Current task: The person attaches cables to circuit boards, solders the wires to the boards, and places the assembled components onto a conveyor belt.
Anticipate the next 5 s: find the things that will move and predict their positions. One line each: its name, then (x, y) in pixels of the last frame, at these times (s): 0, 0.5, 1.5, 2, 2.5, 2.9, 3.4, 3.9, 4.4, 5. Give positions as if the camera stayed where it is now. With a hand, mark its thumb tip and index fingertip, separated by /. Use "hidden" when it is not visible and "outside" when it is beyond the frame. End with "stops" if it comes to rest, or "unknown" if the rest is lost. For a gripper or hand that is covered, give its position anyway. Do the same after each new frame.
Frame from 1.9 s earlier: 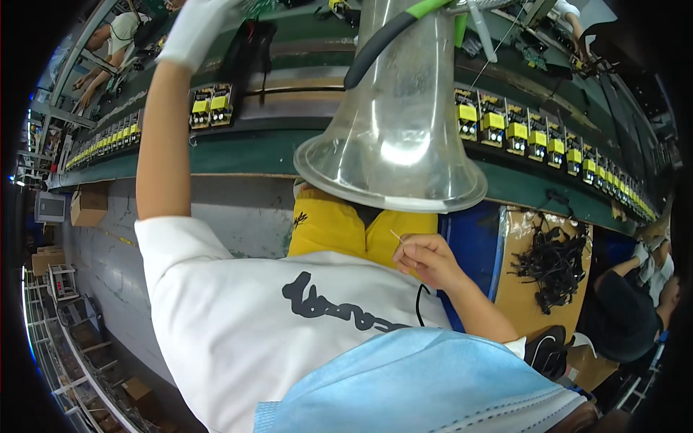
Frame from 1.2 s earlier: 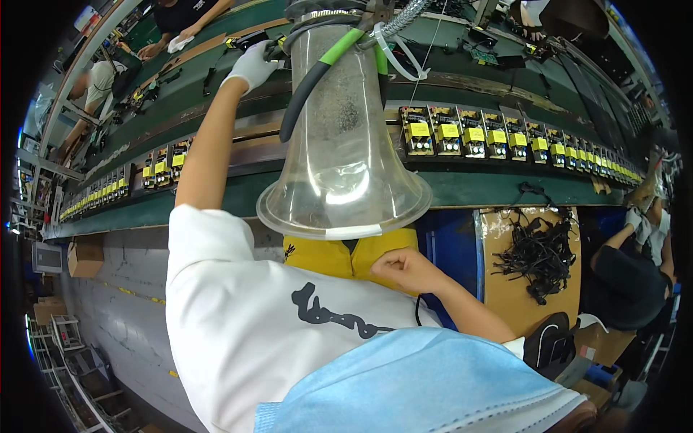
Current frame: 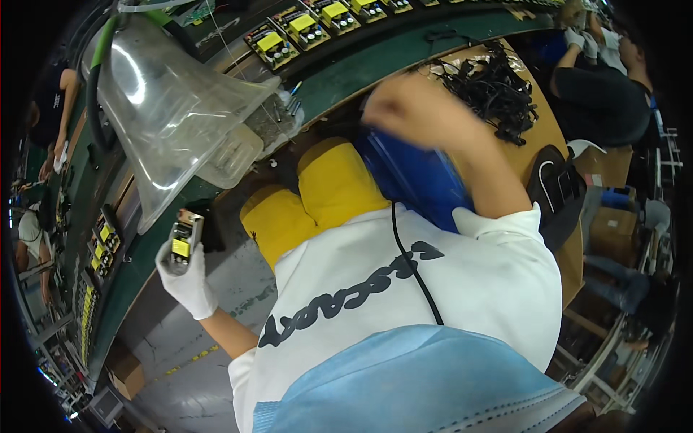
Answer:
circuit board with yellow transformer: (184, 240) (218, 231) (293, 233) (273, 207) (273, 208) (270, 206) (272, 206) (275, 212) (275, 214) (283, 222)
black cable: (446, 37) (440, 42) (329, 177) (309, 195) (304, 202) (299, 199) stops
thin silver solder wire: (391, 91) (432, 33) hidden hidden hidden (358, 220) (360, 217) (360, 208) (357, 217) (353, 228)
left hand: (196, 246)/(171, 241) (225, 245)/(199, 224) (304, 259)/(290, 196) (297, 221)/(264, 182) (296, 220)/(262, 181) (292, 214)/(260, 181) (288, 213)/(264, 180) (283, 221)/(271, 183) (282, 225)/(271, 185) (282, 226)/(285, 192)
right hand: (374, 117)/(374, 113) (438, 53)/(436, 44) (338, 190)/(337, 195) (319, 196)/(309, 189) (314, 209)/(305, 198) (305, 206)/(298, 198) (306, 207)/(301, 199) (306, 204)/(302, 196) (309, 205)/(303, 194) (311, 200)/(296, 195)

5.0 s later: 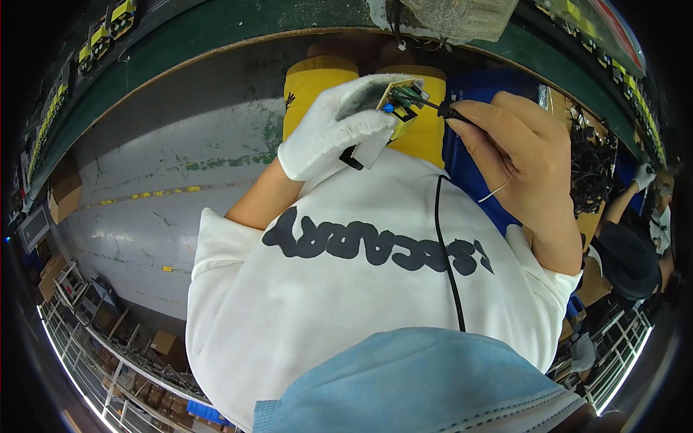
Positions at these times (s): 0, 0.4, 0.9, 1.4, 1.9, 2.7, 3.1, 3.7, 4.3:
circuit board with yellow transformer: (392, 115) (390, 115) (390, 117) (387, 111) (385, 109) (373, 105) (398, 73) (409, 66) (409, 66)
black cable: (447, 111) (444, 109) (445, 108) (441, 98) (439, 97) (415, 84) hidden hidden hidden
thin silver solder wire: (494, 193) (482, 193) (476, 192) hidden hidden (453, 61) (479, 67) (458, 59) (454, 56)
left hand: (393, 119)/(401, 83) (394, 115)/(403, 86) (392, 115)/(401, 88) (396, 117)/(396, 77) (398, 110)/(392, 72) (394, 107)/(424, 85) (441, 87)/(425, 67) (456, 88)/(431, 66) (453, 90)/(430, 67)
right hand: (461, 124)/(463, 107) (461, 125)/(460, 105) (466, 128)/(465, 106) (451, 115)/(455, 103) (447, 112)/(450, 99) (428, 93)/(423, 91) (487, 87)/(478, 79) (468, 77)/(470, 73) (459, 73)/(460, 69)

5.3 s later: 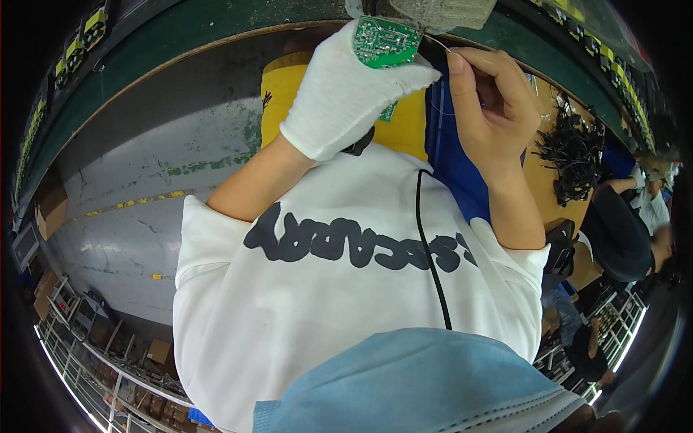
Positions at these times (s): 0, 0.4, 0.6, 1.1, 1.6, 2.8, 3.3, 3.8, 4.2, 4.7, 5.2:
circuit board with yellow transformer: (94, 23) (94, 23) (94, 23) (94, 23) (94, 23) (94, 23) (94, 23) (94, 23) (94, 23) outside (105, 29)
thin silver solder wire: (440, 43) (439, 43) (446, 46) (436, 45) (434, 43) (495, 49) hidden hidden hidden (398, 135) hidden
left hand: (433, 82)/(408, 60) (432, 84)/(410, 62) (430, 83)/(408, 61) (430, 70)/(418, 38) (429, 67)/(415, 36) (417, 78)/(399, 54) unknown
right hand: (450, 60)/(453, 57) (448, 59)/(450, 56) (455, 62)/(460, 56) (449, 61)/(452, 55) (446, 55)/(445, 43) (513, 68)/(496, 55) (412, 145)/(409, 147) (425, 143)/(414, 154) (417, 126)/(406, 135) (403, 136)/(397, 143) (568, 73)/(565, 88)

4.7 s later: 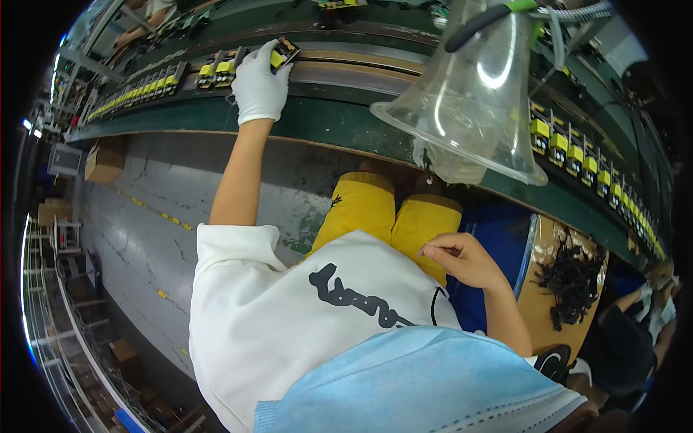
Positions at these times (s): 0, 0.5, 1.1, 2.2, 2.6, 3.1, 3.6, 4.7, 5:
circuit board with yellow transformer: (281, 55) (266, 85) (308, 146) (375, 205) (414, 217) (418, 208) stops
black cable: hidden hidden (580, 248) (604, 257) (466, 222) (446, 228) (443, 226) stops
thin silver solder wire: (424, 250) hidden hidden hidden (458, 253) (465, 269) (466, 265) hidden hidden
left hand: (288, 64)/(275, 44) (280, 93)/(260, 68) (292, 154)/(301, 116) (373, 216)/(383, 180) (413, 248)/(419, 194) (422, 241)/(421, 182) stops
right hand: (427, 251)/(422, 256) (561, 204)/(561, 218) (586, 235)/(590, 234) (617, 243)/(612, 236) (471, 231)/(476, 228) (449, 238)/(457, 233) (447, 238)/(454, 233) (451, 229)/(445, 231) (451, 226)/(443, 227)

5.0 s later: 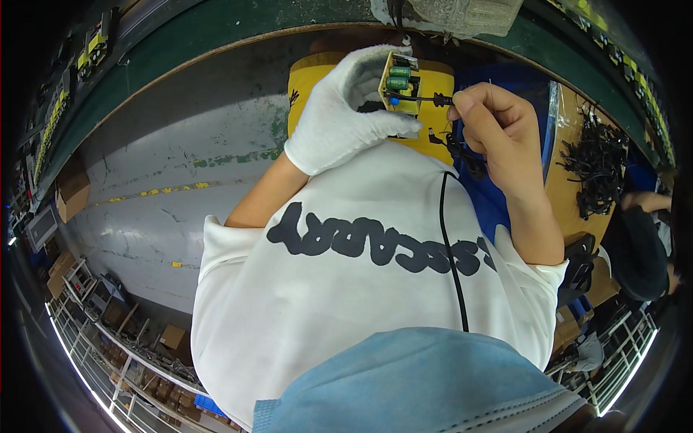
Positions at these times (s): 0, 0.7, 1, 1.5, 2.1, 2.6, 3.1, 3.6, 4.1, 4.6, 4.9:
circuit board with yellow transformer: (401, 87) (396, 101) (378, 114) (375, 107) (403, 72) (412, 64) (415, 62) (414, 65) (413, 60) (418, 55) (419, 55)
black cable: (444, 101) (443, 89) (427, 94) (419, 88) hidden hidden hidden hidden hidden hidden hidden
thin silver solder wire: hidden hidden hidden hidden (488, 62) (461, 52) (460, 50) (479, 53) (471, 64) (466, 52) (462, 49)
left hand: (414, 130)/(398, 52) (410, 122)/(396, 61) (381, 111)/(418, 80) (378, 94)/(425, 84) (449, 81)/(447, 72) (460, 85)/(436, 59) (463, 83)/(438, 58) (457, 84)/(443, 59) (454, 80)/(440, 60) (465, 81)/(442, 64) (466, 80)/(443, 57)
right hand: (459, 105)/(446, 107) (461, 99)/(445, 103) (437, 109)/(426, 107) (429, 108)/(420, 109) (498, 77)/(488, 70) (474, 70)/(478, 62) (472, 66)/(477, 59) (487, 70)/(487, 59) (490, 76)/(493, 71) (483, 66)/(486, 59) (484, 64)/(485, 54)

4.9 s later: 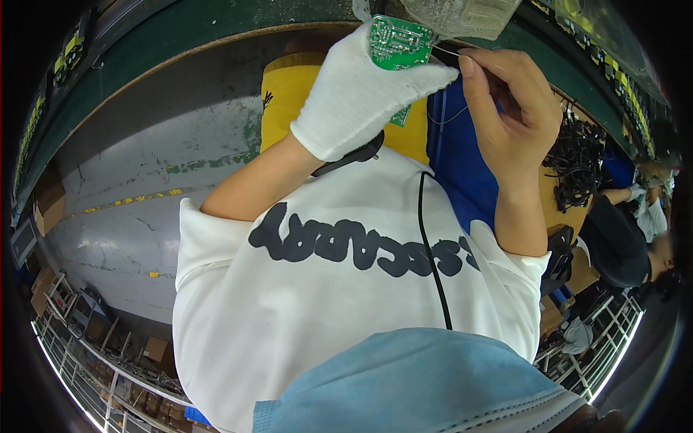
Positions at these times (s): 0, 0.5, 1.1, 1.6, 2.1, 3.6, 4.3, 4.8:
circuit board with yellow transformer: (402, 56) (401, 59) (246, 51) hidden hidden hidden hidden hidden
circuit board with yellow transformer: hidden hidden hidden hidden hidden hidden (134, 66) (205, 67)
thin silver solder wire: (447, 51) (450, 51) (408, 157) hidden hidden hidden hidden hidden
left hand: (450, 82)/(426, 58) (452, 85)/(425, 60) (275, 32)/(274, 10) unknown
right hand: (468, 66)/(470, 57) (465, 63)/(467, 51) (402, 169)/(399, 162) (398, 98)/(380, 144) (414, 98)/(389, 139) (548, 98)/(548, 95) (617, 140)/(617, 142) unknown

